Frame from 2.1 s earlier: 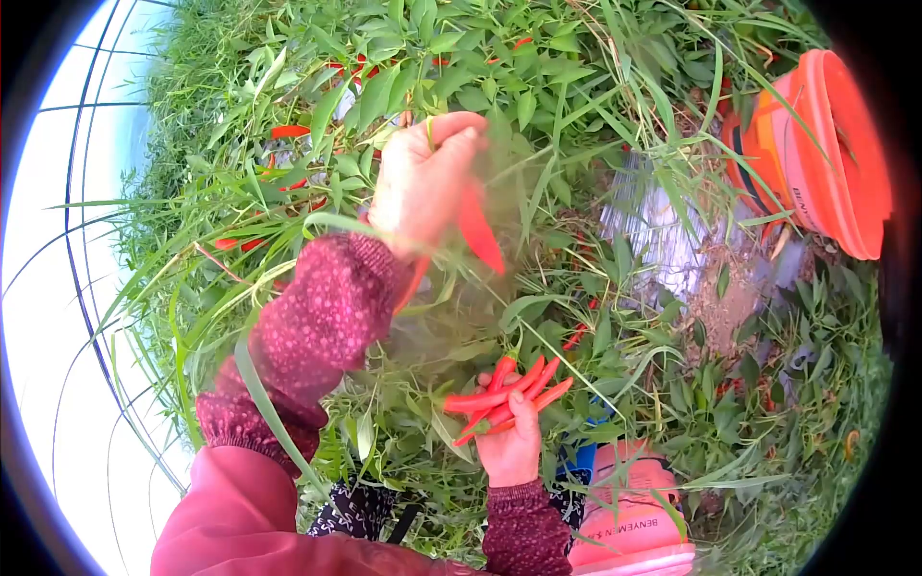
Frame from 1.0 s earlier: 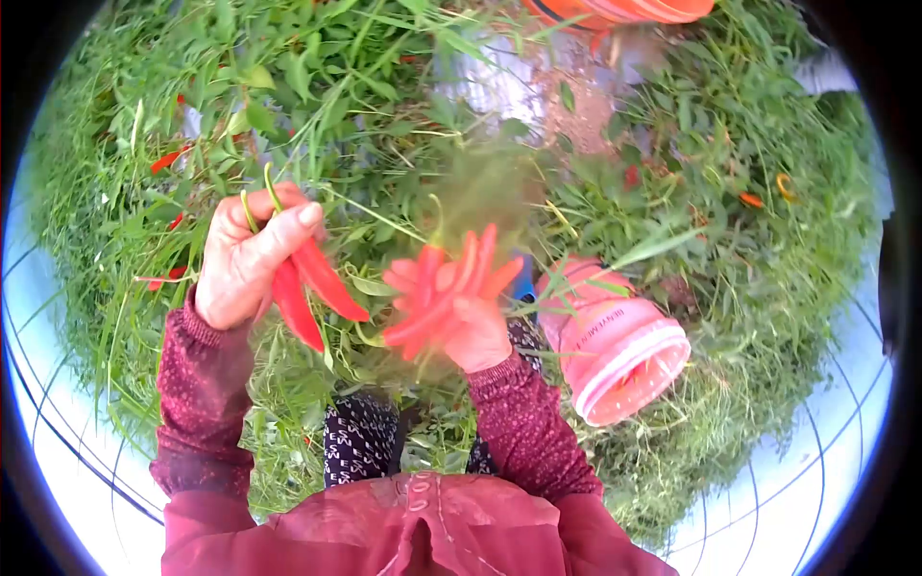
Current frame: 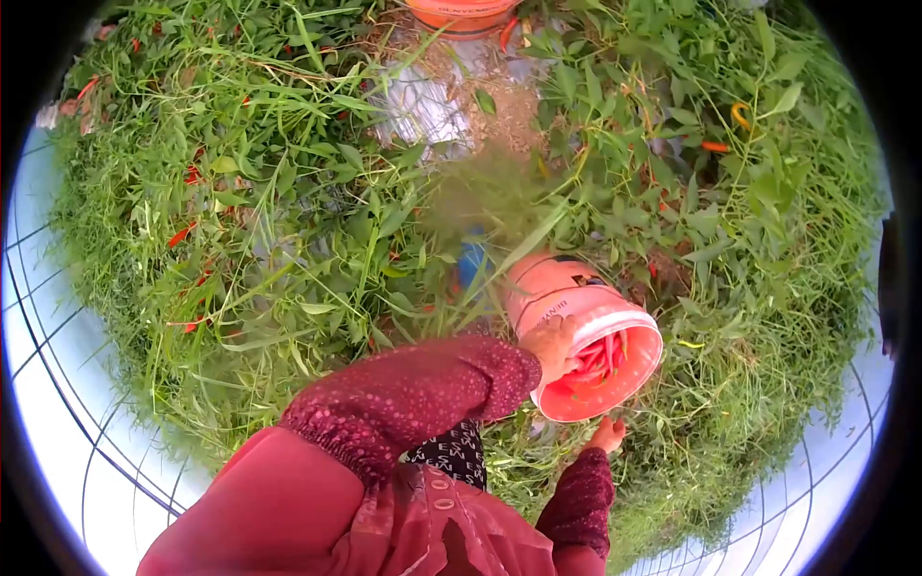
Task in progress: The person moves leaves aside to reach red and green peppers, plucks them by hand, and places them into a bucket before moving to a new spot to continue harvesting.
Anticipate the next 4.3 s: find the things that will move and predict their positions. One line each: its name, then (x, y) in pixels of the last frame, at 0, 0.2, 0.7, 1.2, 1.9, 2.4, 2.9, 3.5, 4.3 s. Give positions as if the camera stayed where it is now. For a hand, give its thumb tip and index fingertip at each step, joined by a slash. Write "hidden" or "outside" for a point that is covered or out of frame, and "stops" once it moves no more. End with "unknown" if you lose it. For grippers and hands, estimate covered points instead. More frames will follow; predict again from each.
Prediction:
pink bucket with white rim: (583, 340) (586, 339) (597, 331) (549, 204) (436, 94) (433, 70) (410, 74) (417, 72) (405, 73)
left hand: (573, 361)/(572, 321) (568, 360)/(565, 322) (547, 319)/(538, 295) (322, 289)/(324, 222) (321, 156)/(314, 136) (311, 168)/(290, 156) (352, 332)/(342, 321) (333, 385)/(333, 363) (329, 398)/(322, 377)
right hand: (607, 413)/(619, 415) (591, 409)/(582, 402) (587, 404)/(592, 394) (607, 335)/(610, 307) (473, 119)/(477, 107) (466, 98)/(476, 93) (452, 100)/(466, 101) (467, 104)/(480, 101) (461, 109)/(465, 103)

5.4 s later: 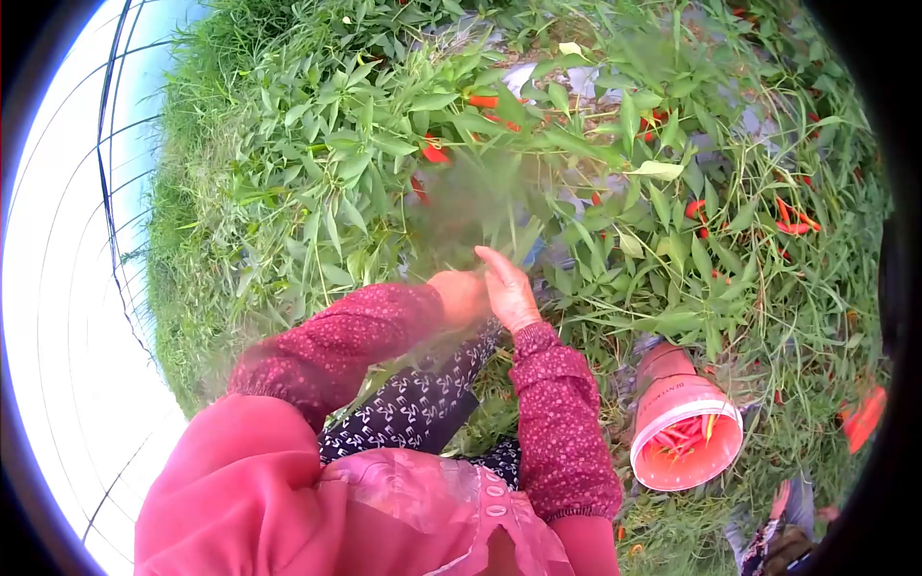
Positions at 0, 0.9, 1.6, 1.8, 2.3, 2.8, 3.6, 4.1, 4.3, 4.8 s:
pair of red peppers: hidden (411, 182) (410, 178) (409, 177) (426, 215) (372, 200) (449, 168) (420, 174) (406, 230) (354, 264)
clump of long grass blades: hidden (437, 322) (447, 318) (454, 313) (450, 313) (457, 310) (491, 288) (497, 283) (500, 282) (480, 290)
left hand: (473, 301)/(483, 281) (424, 144)/(423, 146) (433, 243)/(437, 234) (446, 202)/(444, 205) (404, 203)/(403, 196) (380, 223)/(379, 211) (452, 155)/(459, 141) (419, 163)/(426, 154) (387, 204)/(395, 199) (346, 265)/(356, 239)
right hand: (489, 274)/(482, 252) (480, 293)/(478, 276) (474, 299)/(472, 282) (475, 306)/(474, 289) (474, 300)/(474, 285) (483, 304)/(483, 288) (482, 311)/(479, 293) (484, 304)/(481, 289) (490, 301)/(488, 285) (492, 293)/(492, 279)

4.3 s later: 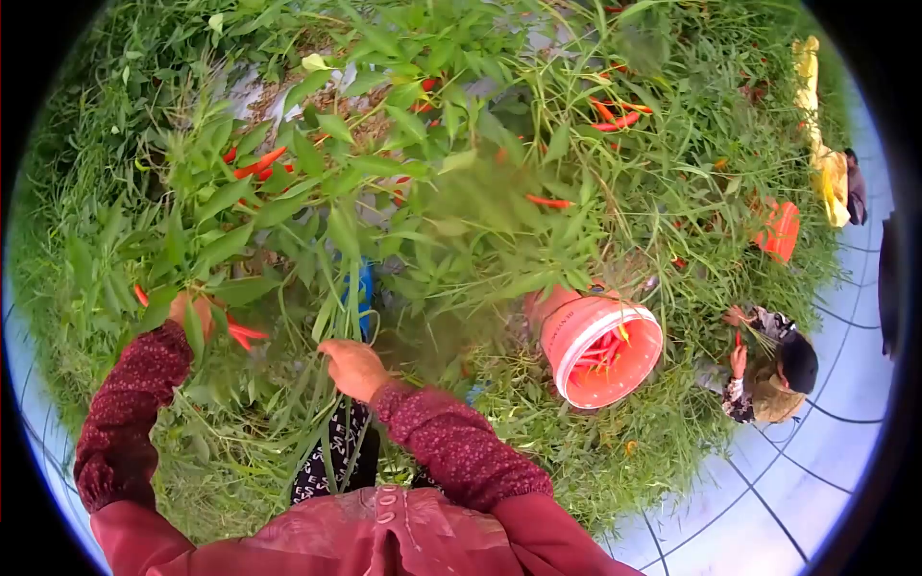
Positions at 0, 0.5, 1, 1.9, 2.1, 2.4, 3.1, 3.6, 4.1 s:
pair of red peppers: (235, 331) (206, 413) (313, 287) (501, 297) (509, 341) (528, 396) hidden hidden hidden
clump of long grass blades: (334, 338) (319, 358) (333, 400) (333, 400) (333, 400) (333, 400) (333, 400) (333, 400) hidden
left hand: (206, 320)/(211, 308) (201, 417)/(193, 392) (311, 326)/(306, 303) (416, 304)/(410, 280) (437, 346)/(431, 332) (459, 418)/(445, 419) (644, 377)/(645, 362) (277, 156)/(270, 154) (265, 302)/(260, 277)
right hand: (334, 362)/(325, 347) (330, 356)/(325, 341) (312, 292)/(302, 276) (548, 287)/(531, 277) (550, 321)/(533, 319) (559, 369)/(545, 369) (634, 392)/(633, 386) (519, 314)/(518, 301) (252, 239)/(257, 225)

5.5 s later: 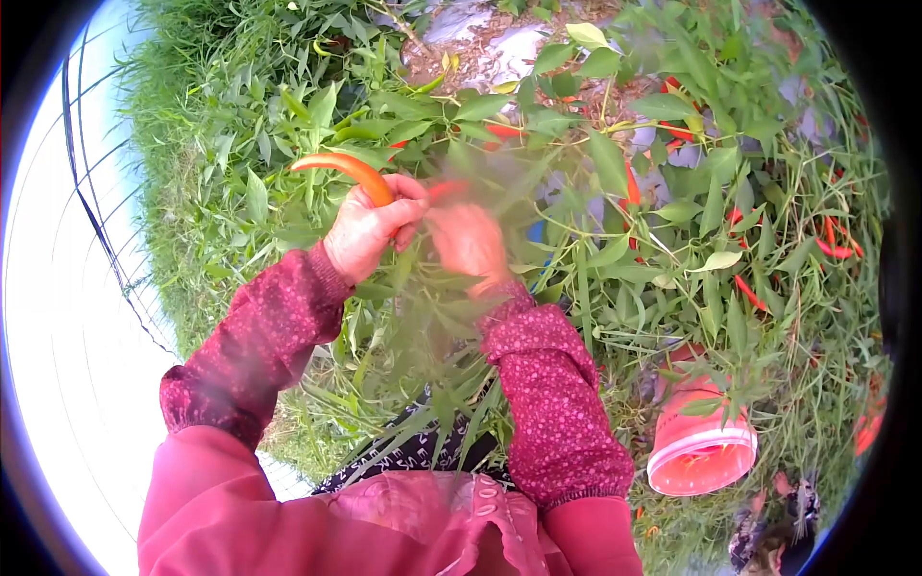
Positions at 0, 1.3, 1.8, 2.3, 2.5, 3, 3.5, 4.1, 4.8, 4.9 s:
bunch of orange and red peppers: (367, 179) (444, 180) (356, 153) (264, 205) (259, 186) (490, 202) (474, 226) (542, 211) (461, 235) (460, 236)
pair of slim red peppers: (503, 131) (503, 131) (503, 131) (503, 131) (503, 131) (503, 131) (507, 139) (463, 162) (436, 144) (399, 156)
left hand: (420, 204)/(424, 199) (427, 218)/(418, 201) (379, 176)/(382, 169) (306, 220)/(301, 193) (313, 222)/(311, 193) (473, 248)/(483, 193) (487, 146)/(483, 144) (472, 212)/(465, 206) (452, 165)/(452, 166) (420, 160)/(424, 163)
right hand: (439, 232)/(435, 215) (451, 258)/(441, 240) (458, 251)/(439, 220) (448, 240)/(442, 199) (433, 238)/(437, 185) (479, 186)/(488, 169) (467, 210)/(470, 186) (530, 195)/(527, 174) (476, 246)/(475, 239) (476, 248)/(475, 238)

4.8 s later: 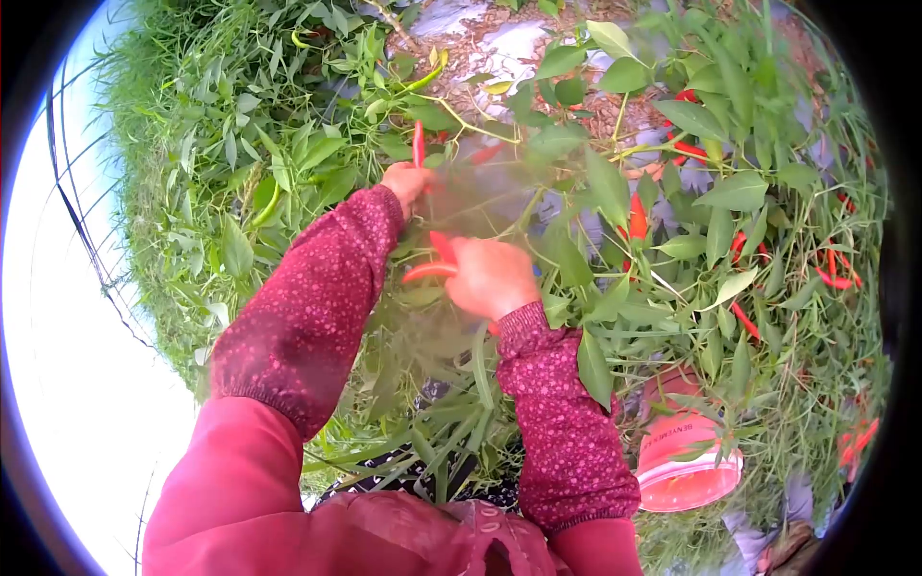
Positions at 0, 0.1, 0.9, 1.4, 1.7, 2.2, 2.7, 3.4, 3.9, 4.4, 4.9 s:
bunch of orange and red peppers: (444, 262) (443, 263) (450, 271) (452, 272) (447, 270) (513, 304) (653, 514) hidden hidden hidden hidden
pair of slim red peppers: (419, 151) (377, 164) hidden hidden (435, 137) (315, 102) (682, 501) hidden hidden hidden hidden
orange-red pepper: hidden hidden hidden hidden hidden hidden hidden hidden (639, 212) (554, 260) (513, 409)
leafy pepper plant branch: hidden hidden hidden hidden hidden hidden hidden (723, 403) (688, 352) (641, 415) (659, 414)
left hand: (437, 176)/(436, 176) (401, 170)/(405, 172) (462, 155)/(451, 155) (476, 183)/(471, 173) (427, 184)/(450, 160) (344, 137)/(347, 119) (656, 511)/(676, 486) (667, 277)/(682, 261) (617, 194)/(621, 172) (596, 309)/(599, 278) (569, 383)/(570, 366)
right hand: (461, 276)/(460, 267) (460, 278)/(460, 266) (457, 285)/(460, 251) (456, 284)/(461, 259) (456, 276)/(457, 258) (502, 316)/(547, 272) (669, 513)/(677, 493) (661, 454)/(666, 447) (647, 342)/(651, 328) (595, 380)/(610, 368) (607, 384)/(618, 370)

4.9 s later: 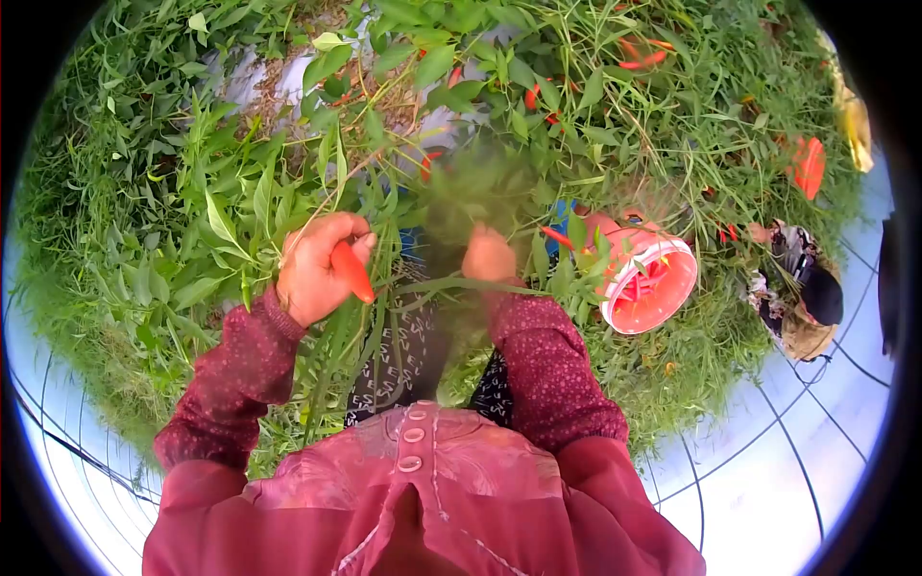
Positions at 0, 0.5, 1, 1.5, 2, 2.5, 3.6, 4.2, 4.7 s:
orange-red pepper: (350, 271) (529, 186) (507, 246) (501, 273) (506, 276) (505, 279) (500, 272) (611, 166) (662, 194)
long red pepper: hidden hidden (492, 194) (446, 193) (547, 190) (477, 155) (536, 154) (654, 178) (690, 204)
curved red pepper: (429, 163) (429, 163) (429, 163) (429, 163) (429, 163) hidden (520, 155) (636, 180) (676, 203)
leafy pepper plant branch: (540, 245) (542, 255) (544, 262) (493, 322) (500, 322) (493, 324) (480, 323) (504, 195) (504, 195)
left hand: (367, 243)/(361, 235) (503, 188)/(504, 175) (487, 237)/(495, 216) (484, 254)/(494, 237) (483, 261)/(501, 238) (489, 255)/(493, 242) (488, 250)/(493, 238) (637, 185)/(623, 172) (548, 61)/(531, 60)
right hand: (475, 249)/(478, 235) (486, 258)/(487, 226) (521, 280)/(506, 262) (447, 224)/(451, 211) (537, 203)/(533, 200) (468, 176)/(459, 180) (511, 172)/(507, 170) (629, 196)/(624, 172) (671, 221)/(657, 200)

